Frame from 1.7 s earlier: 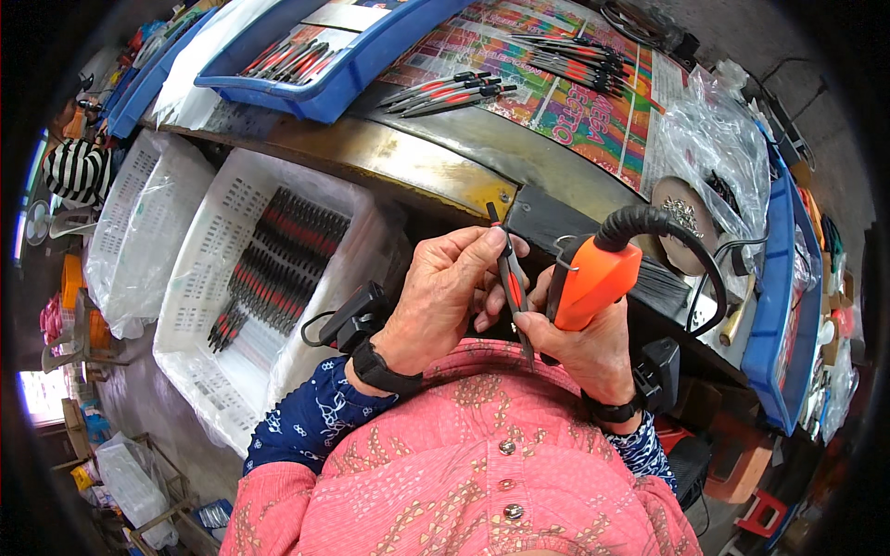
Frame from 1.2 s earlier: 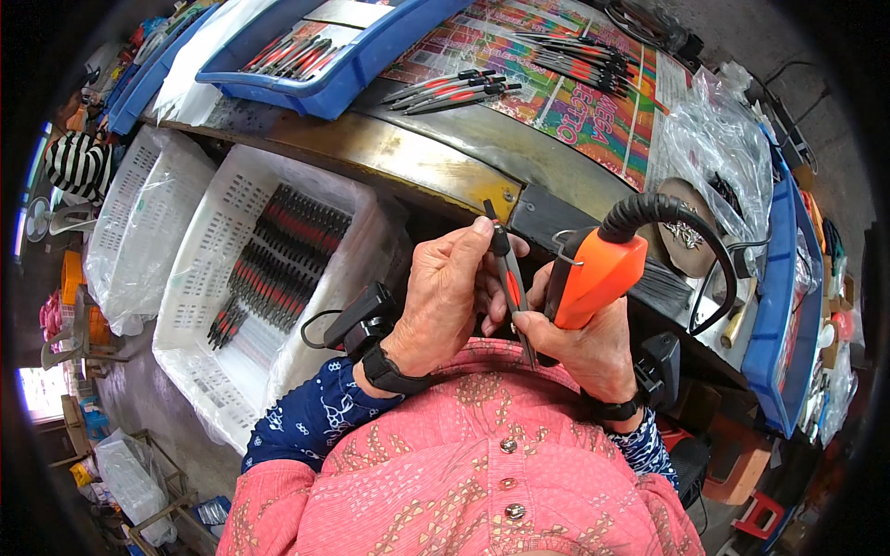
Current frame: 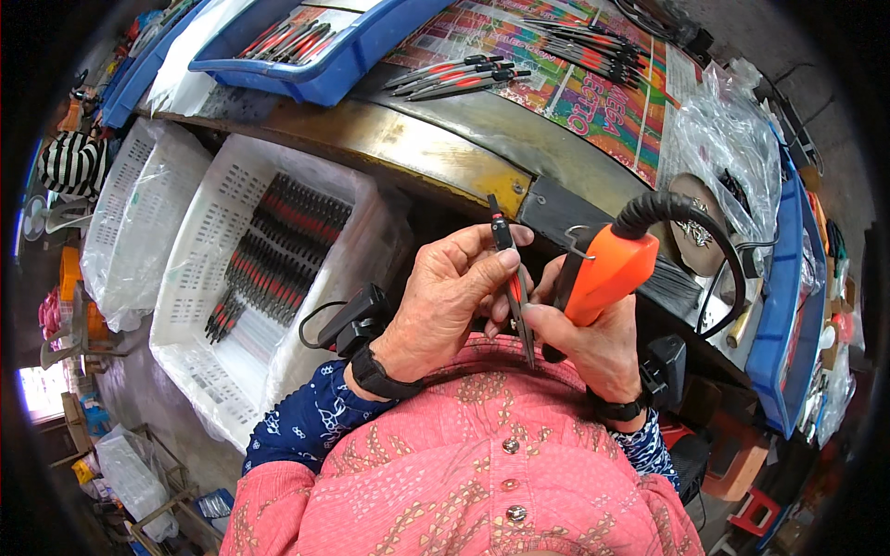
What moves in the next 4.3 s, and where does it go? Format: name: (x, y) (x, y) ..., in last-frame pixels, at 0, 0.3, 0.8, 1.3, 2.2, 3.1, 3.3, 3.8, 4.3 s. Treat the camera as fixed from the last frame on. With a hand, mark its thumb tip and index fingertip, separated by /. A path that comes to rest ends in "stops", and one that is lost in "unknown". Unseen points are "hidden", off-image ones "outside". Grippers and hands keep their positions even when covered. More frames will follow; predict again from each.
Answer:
black and red drawing compass: (512, 275) (510, 285) (510, 288) (512, 288) (536, 294) (578, 271) stops
orange and black electric screwdriver: (601, 278) (608, 279) (622, 288) (627, 283) (698, 300) (771, 295) (766, 290) (760, 284) (757, 266)
left hand: (512, 251)/(528, 237) (511, 259)/(528, 248) (515, 265)/(530, 254) (522, 266)/(537, 256) (556, 273)/(569, 273) (590, 275)/(594, 289) (591, 277)/(594, 291) (592, 276)/(594, 291) (594, 277)/(590, 300)
right hand: (532, 312)/(548, 295) (635, 303)/(564, 267) (652, 315)/(570, 274) (670, 293)/(577, 258) (770, 310)/(640, 273) (837, 373)/(789, 235) (839, 356)/(779, 221) (838, 326)/(769, 207) (814, 269)/(739, 184)

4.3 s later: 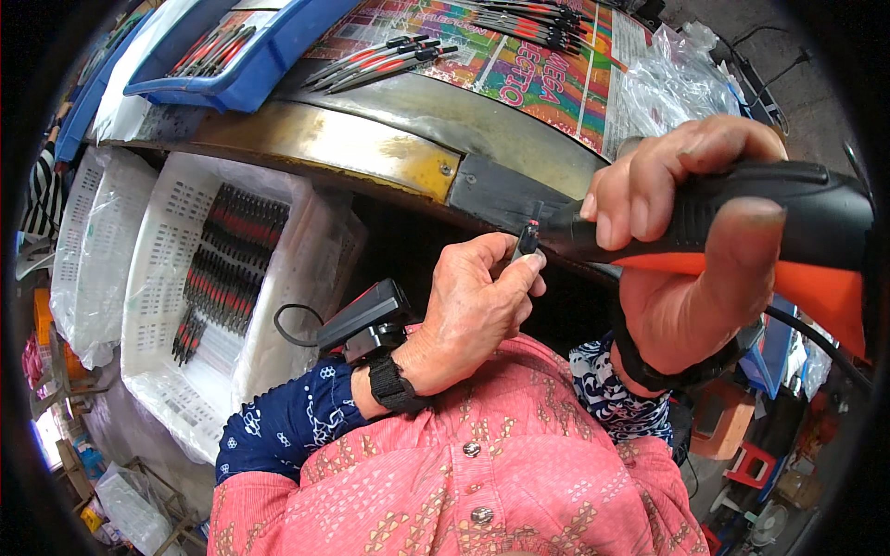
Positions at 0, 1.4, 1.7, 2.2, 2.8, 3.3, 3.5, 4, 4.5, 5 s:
black and red drawing compass: (524, 250) (527, 249) (527, 250) (526, 250) (529, 248) (529, 248) (525, 249) (506, 263) (497, 284) (479, 301)
orange and black electric screwdriver: (723, 232) (722, 217) (735, 231) (733, 227) (725, 229) (729, 241) (732, 241) (734, 255) (742, 279) (702, 265)
left hand: (540, 255)/(538, 280) (539, 257)/(536, 286) (540, 256)/(533, 288) (538, 257)/(534, 289) (542, 257)/(536, 282) (542, 256)/(541, 276) (538, 259)/(541, 271) (538, 266)/(536, 269) (531, 291)/(532, 300) (489, 248)/(514, 302)
right hand: (799, 233)/(692, 135) (703, 295)/(675, 93) (641, 220)/(643, 120) (637, 187)/(636, 135) (719, 194)/(663, 151) (785, 217)/(706, 173) (784, 226)/(706, 155) (812, 253)/(749, 190) (818, 263)/(782, 217) (617, 256)/(629, 232)

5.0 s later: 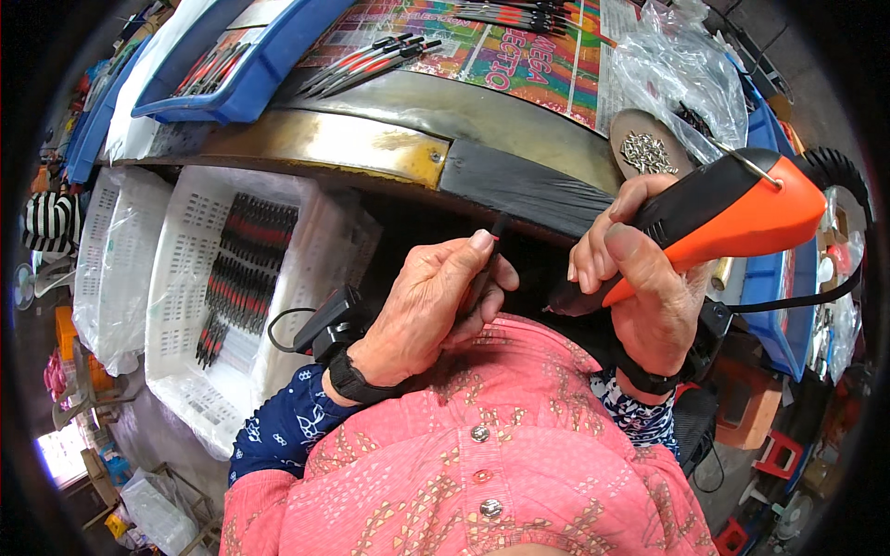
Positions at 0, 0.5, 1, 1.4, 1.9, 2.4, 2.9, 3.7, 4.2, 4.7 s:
black and red drawing compass: (477, 284) (456, 287) (447, 297) (445, 302) (444, 303) (444, 260) (420, 252) (379, 206) (351, 140) (366, 133)
orange and black electric screwdriver: (698, 225) (672, 223) (626, 213) (569, 215) (563, 222) (567, 218) (684, 148) (666, 38) (665, 45) (663, 54)
left hand: (481, 229)/(513, 283) (445, 234)/(496, 256) (447, 255)/(472, 259) (443, 258)/(458, 271) (447, 265)/(457, 274) (444, 245)/(452, 246) (412, 214)/(438, 220) (366, 173)/(390, 173) (337, 110)/(358, 105) (356, 124)/(377, 117)
right hand: (603, 222)/(618, 198) (582, 227)/(593, 203) (530, 237)/(545, 217) (495, 248)/(508, 237) (496, 253)/(506, 236) (497, 268)/(514, 206) (661, 156)/(671, 127) (658, 62)/(676, 57) outside outside

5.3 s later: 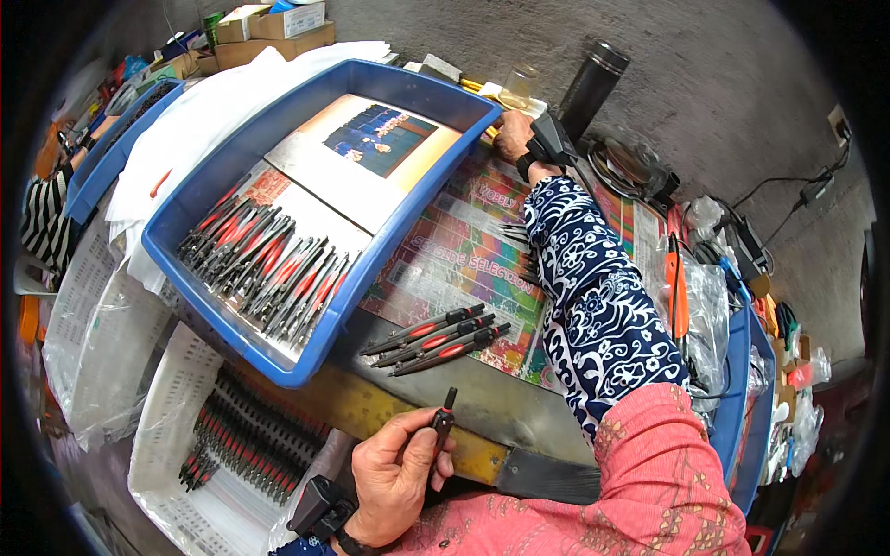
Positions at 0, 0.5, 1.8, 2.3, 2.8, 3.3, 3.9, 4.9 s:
black and red drawing compass: (438, 438) (436, 429) (456, 504) (464, 500) (471, 500) (468, 487) stops
yellow-handled screwdriver: (491, 133) (498, 151) (530, 533) (537, 536) (535, 545) (536, 535) (534, 540) (528, 530)
left hand: (431, 432)/(442, 411) (428, 418)/(442, 403) (450, 499)/(462, 477) (460, 506)/(465, 483) (464, 507)/(465, 493) (459, 495)/(458, 486) stops
right hand: (497, 130)/(493, 121) (516, 152)/(534, 153) (536, 526)/(530, 503) (535, 531)/(534, 508) (542, 537)/(514, 534) (535, 517)/(540, 502) (526, 523)/(524, 505) (520, 511)/(527, 495)

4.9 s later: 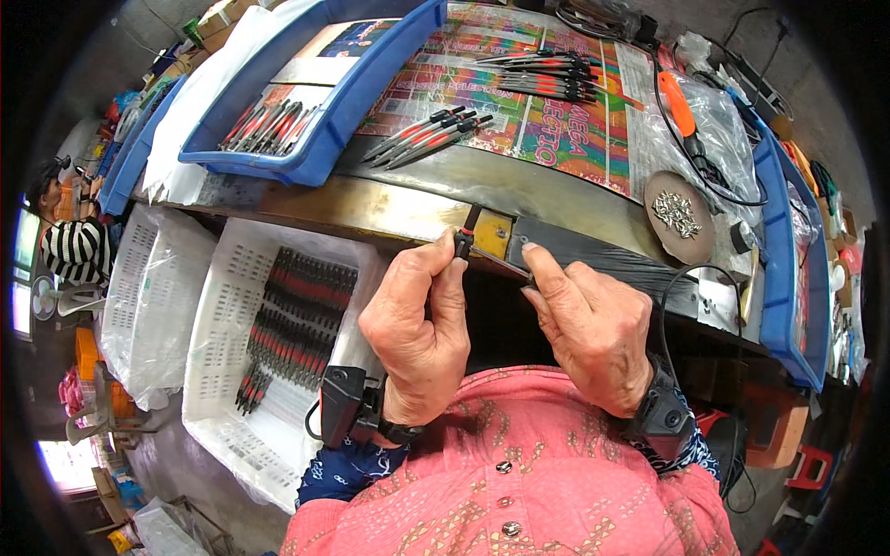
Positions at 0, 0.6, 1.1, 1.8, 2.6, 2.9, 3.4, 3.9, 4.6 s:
black and red drawing compass: (462, 249) (467, 252) (469, 246) (469, 243) (478, 250) (475, 255) (472, 252) (473, 248) (481, 252)
yellow-handled screwdriver: (537, 284) (542, 287) (541, 278) (543, 277) (558, 285) (565, 293) stops
left hand: (448, 260)/(449, 242) (452, 262)/(453, 244) (455, 255)/(456, 236) (455, 257)/(457, 238) (462, 263)/(463, 238) (458, 267)/(459, 243) (460, 266)/(455, 245) (456, 262)/(457, 238) (466, 266)/(463, 243)
right hand: (542, 299)/(531, 248) (535, 310)/(535, 279) (552, 289)/(545, 243) (555, 289)/(547, 239) (563, 297)/(560, 250) (565, 313)/(565, 272) (562, 305)/(563, 270) (566, 296)/(564, 263) (561, 303)/(568, 269)

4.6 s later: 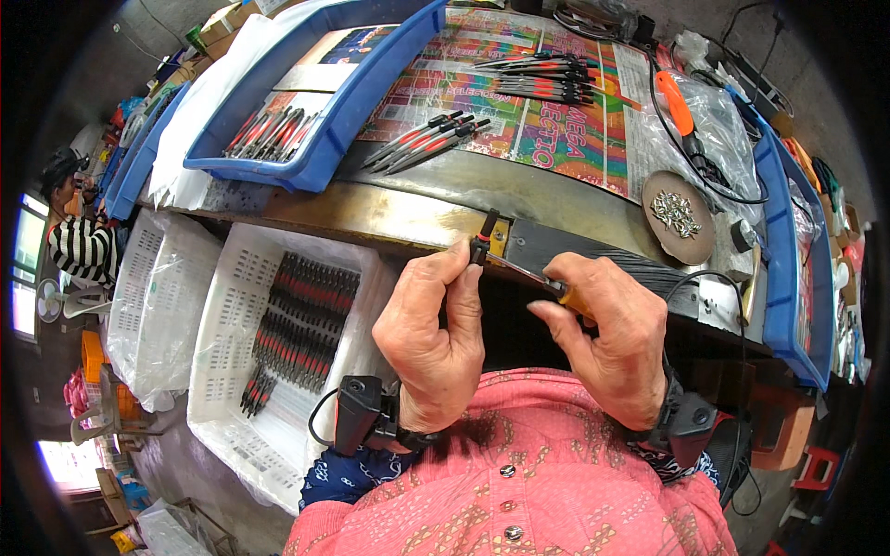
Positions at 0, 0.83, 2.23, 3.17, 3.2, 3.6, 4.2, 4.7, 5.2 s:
black and red drawing compass: (477, 254) (474, 254) (476, 254) (502, 266) (502, 266) (509, 263) (474, 261) stops
yellow-handled screwdriver: (562, 292) (558, 289) (561, 292) (557, 276) (558, 277) (560, 276) (570, 281) (556, 314) (556, 317)
left hand: (463, 268)/(459, 245) (468, 270)/(459, 251) (469, 269)/(460, 249) (493, 285)/(485, 257) (494, 285)/(486, 258) (498, 285)/(493, 258) (472, 275)/(471, 245) (458, 281)/(462, 251) (460, 280)/(465, 259)
right hand: (557, 303)/(563, 270) (553, 301)/(563, 268) (549, 308)/(558, 274) (524, 280)/(538, 258) (524, 279)/(538, 258) (530, 272)/(539, 259) (567, 296)/(566, 255) (565, 330)/(552, 283) (566, 330)/(554, 284)

